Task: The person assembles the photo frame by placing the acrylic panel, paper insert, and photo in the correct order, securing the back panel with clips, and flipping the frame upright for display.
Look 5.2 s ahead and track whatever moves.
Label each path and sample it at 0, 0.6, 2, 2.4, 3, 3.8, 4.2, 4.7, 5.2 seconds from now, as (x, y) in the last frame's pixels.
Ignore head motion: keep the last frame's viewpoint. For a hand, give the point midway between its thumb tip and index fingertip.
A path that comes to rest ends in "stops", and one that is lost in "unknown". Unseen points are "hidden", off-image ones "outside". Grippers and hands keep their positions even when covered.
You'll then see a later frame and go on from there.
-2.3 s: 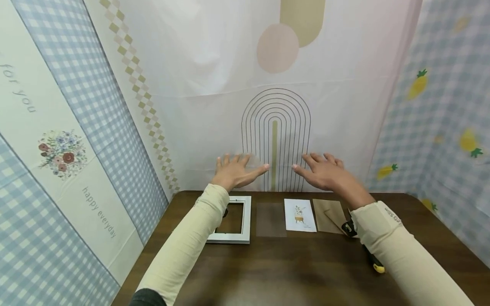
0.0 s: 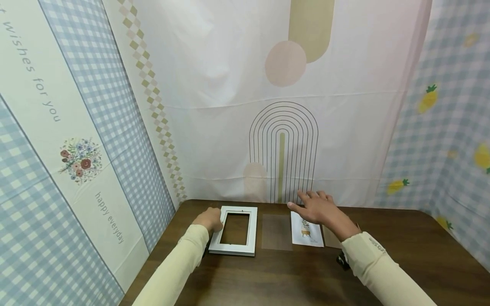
left hand: (220, 222) (217, 225) (217, 230) stops
right hand: (295, 198) (294, 202) (289, 213) (289, 215) (290, 215) (289, 218) (288, 219) stops

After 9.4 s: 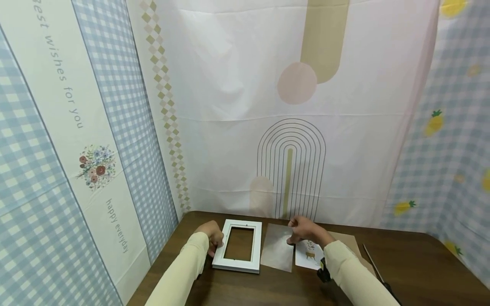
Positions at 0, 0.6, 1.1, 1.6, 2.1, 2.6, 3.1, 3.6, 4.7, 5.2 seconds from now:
clear acrylic panel: (278, 247) (279, 247) (279, 246) (281, 244) (280, 241) (275, 240) (268, 240) (261, 240) (258, 241) (256, 242)
right hand: (291, 234) (292, 233) (291, 230) (292, 226) (290, 223) (287, 224) (281, 224) (275, 225) (271, 226) (269, 229)

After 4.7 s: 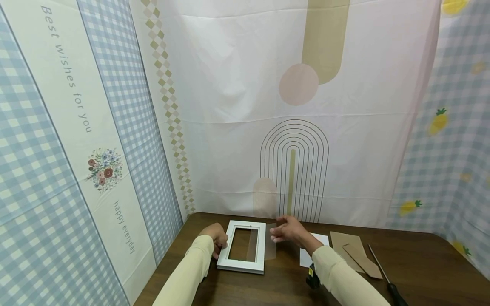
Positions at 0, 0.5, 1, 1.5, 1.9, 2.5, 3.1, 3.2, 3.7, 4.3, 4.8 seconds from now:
right hand: (275, 226) (273, 229) (272, 230) (271, 232) (271, 233) stops

